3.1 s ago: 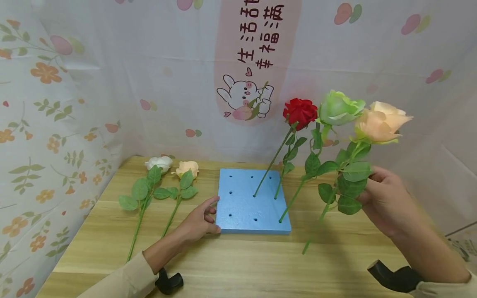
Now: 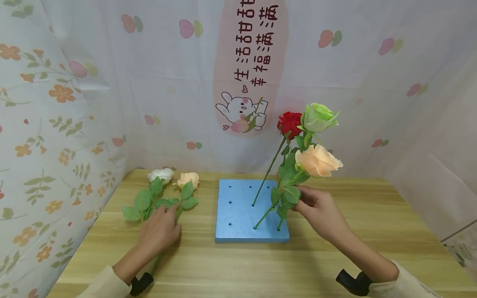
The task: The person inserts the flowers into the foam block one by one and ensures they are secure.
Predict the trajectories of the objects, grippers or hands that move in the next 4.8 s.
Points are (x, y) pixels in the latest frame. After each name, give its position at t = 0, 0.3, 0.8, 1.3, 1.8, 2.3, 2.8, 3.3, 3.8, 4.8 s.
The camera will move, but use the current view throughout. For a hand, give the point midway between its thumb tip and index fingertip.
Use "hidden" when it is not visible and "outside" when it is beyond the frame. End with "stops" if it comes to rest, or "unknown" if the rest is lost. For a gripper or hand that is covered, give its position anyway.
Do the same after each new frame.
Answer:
small peach rose: (180, 209) (178, 209) (183, 207) (203, 186) (208, 160) (208, 155) (209, 148) (216, 149) (218, 154) (217, 154)
left hand: (178, 217) (171, 225) (171, 221) (196, 201) (212, 185) (217, 177) (220, 169) (225, 167) (225, 174) (209, 180)
right hand: (290, 196) (298, 199) (299, 213) (299, 218) (293, 222) (288, 229) stops

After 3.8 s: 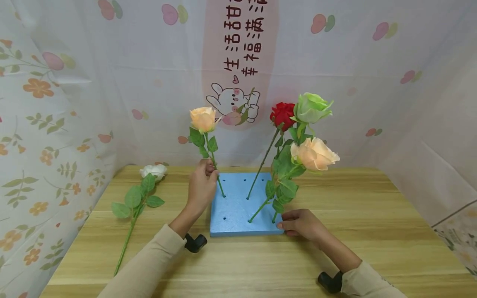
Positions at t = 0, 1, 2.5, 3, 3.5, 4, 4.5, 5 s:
white rose: (139, 203) (139, 203) (135, 205) (141, 202) (154, 180) (157, 167) (174, 168) (187, 171)
left hand: (218, 169) (201, 175) (141, 206) (144, 197) (154, 176) (160, 165) (178, 170) (192, 176)

